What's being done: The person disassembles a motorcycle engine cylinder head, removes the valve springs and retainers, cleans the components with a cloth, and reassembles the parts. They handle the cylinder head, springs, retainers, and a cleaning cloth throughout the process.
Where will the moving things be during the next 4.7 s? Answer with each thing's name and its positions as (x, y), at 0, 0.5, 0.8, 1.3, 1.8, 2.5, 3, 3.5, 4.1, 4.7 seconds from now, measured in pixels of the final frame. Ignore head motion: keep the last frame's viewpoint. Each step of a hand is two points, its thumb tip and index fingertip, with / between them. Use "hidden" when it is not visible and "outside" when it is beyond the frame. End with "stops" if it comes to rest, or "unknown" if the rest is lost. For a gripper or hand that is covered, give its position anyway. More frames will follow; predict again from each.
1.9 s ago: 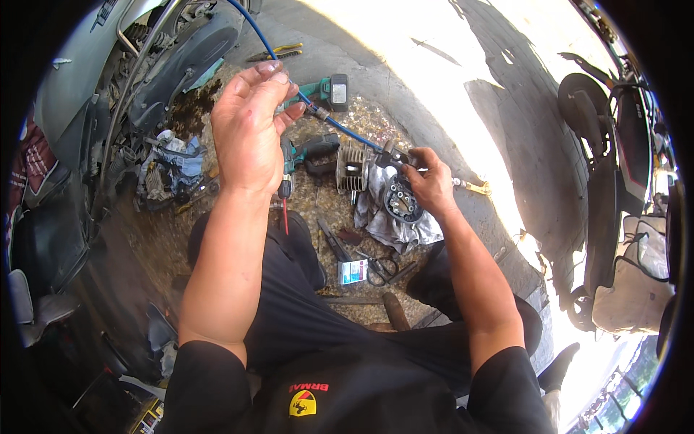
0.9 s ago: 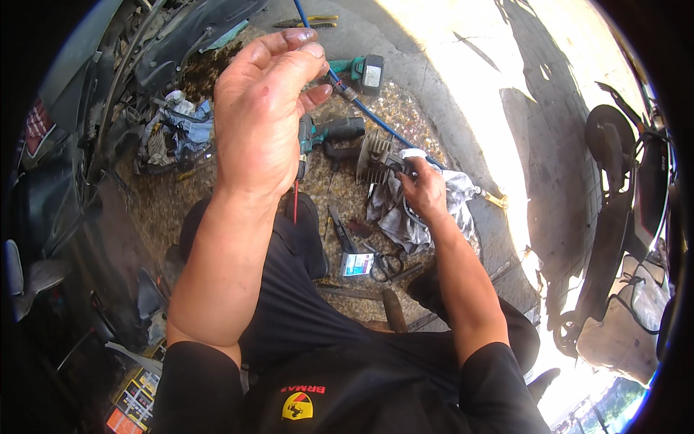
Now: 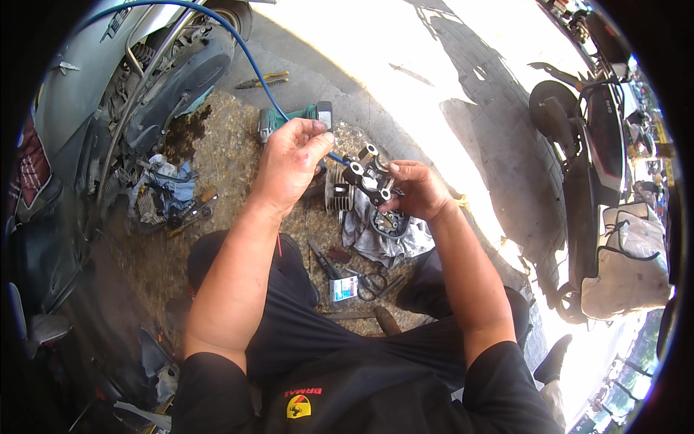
metal rocker arm holder: (368, 175) (385, 185) (409, 217) (411, 199) (391, 176) (64, 186) hidden hidden hidden hidden
left hand: (332, 133)/(327, 132) (390, 177)/(385, 170) (408, 210)/(402, 193) (413, 194)/(405, 187) (381, 165)/(380, 165) (55, 186)/(73, 176) unknown
right hand: (391, 166)/(381, 171) (394, 177)/(391, 171) (414, 203)/(413, 184) (445, 171)/(422, 171) (412, 177)/(403, 171) (109, 23)/(156, 38) (31, 176)/(44, 160) (74, 166)/(78, 160) (31, 248)/(34, 239) unknown

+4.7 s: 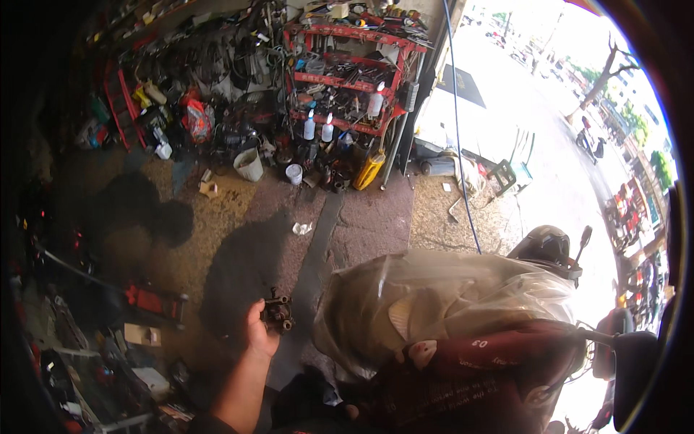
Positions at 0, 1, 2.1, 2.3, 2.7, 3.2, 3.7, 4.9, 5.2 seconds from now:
metal rocker arm holder: (278, 314) (254, 175) (332, 86) (331, 83) (325, 77) (321, 82) (325, 78) (319, 77) (317, 79)
left hand: (257, 300)/(274, 299) (246, 162)/(249, 163) (328, 81)/(330, 80) (327, 78)/(330, 77) (321, 72)/(324, 72) (315, 77)/(316, 78) (317, 74)/(319, 74) (313, 73)/(314, 74) (312, 75)/(313, 76)
right hand: (485, 351)/(489, 353) (424, 330)/(425, 337) (395, 132)/(397, 137) (390, 101)/(394, 105) (387, 52)/(388, 52) (378, 48)/(378, 46) (378, 36)/(375, 34) (364, 40)/(360, 38) (369, 34)/(371, 34)

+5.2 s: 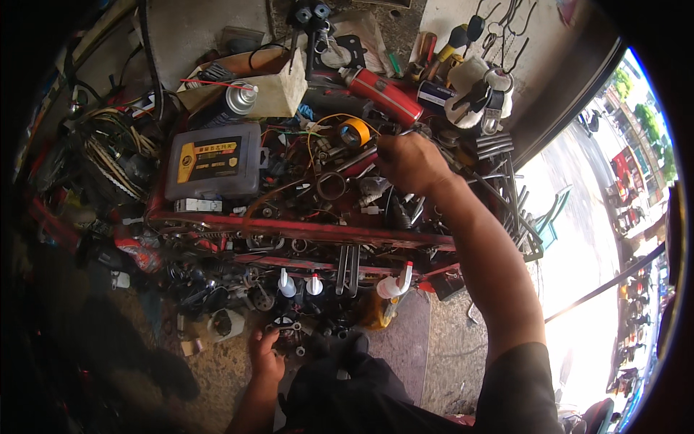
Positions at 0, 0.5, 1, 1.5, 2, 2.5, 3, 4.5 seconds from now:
metal rocker arm holder: (288, 337) (296, 330) (297, 329) (300, 329) (303, 328) (309, 333) (311, 342) (278, 329)
L-shaped steel hex key: hidden (377, 182) (411, 187) (411, 187) (411, 187) (411, 187) hidden hidden
left hand: (275, 331)/(274, 315) (282, 322)/(280, 308) (284, 321)/(282, 306) (287, 320)/(283, 304) (291, 317)/(289, 304) (291, 324)/(288, 316) (294, 334)/(294, 324) (261, 320)/(260, 310)
right hand: (383, 164)/(386, 158) (400, 178)/(399, 162) (434, 210)/(433, 203) (442, 202)/(441, 199) (460, 166)/(455, 175) (474, 161)/(460, 156) (373, 171)/(373, 151) (386, 206)/(401, 192)

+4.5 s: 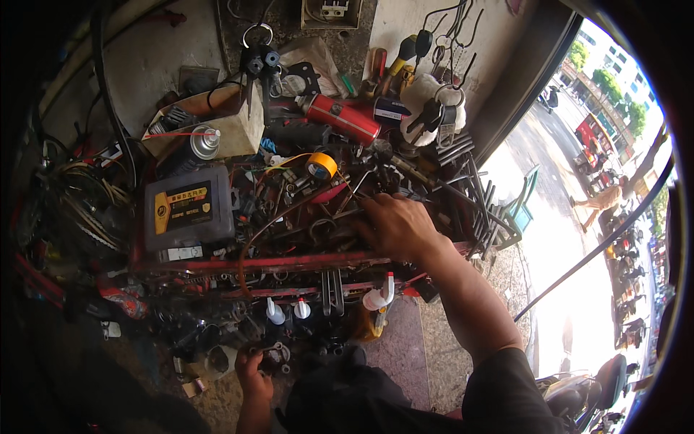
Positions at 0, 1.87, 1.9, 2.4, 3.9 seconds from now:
metal rocker arm holder: (275, 358) (265, 354) (264, 354) (266, 354) (257, 350)
yellow tape roll: (321, 166) (284, 111) (282, 112) (254, 152) (254, 152)
grey plastic case with yellow label: (189, 208) (189, 208) (189, 208) (189, 208) (158, 207)
left hand: (258, 352)/(255, 343) (250, 349)/(246, 339) (251, 350)/(246, 339) (251, 349)/(249, 340) (244, 346)/(241, 338)
right hand: (358, 226)/(370, 210) (287, 120)/(298, 116) (286, 124)/(298, 118) (269, 196)/(254, 187) (203, 229)/(184, 191)

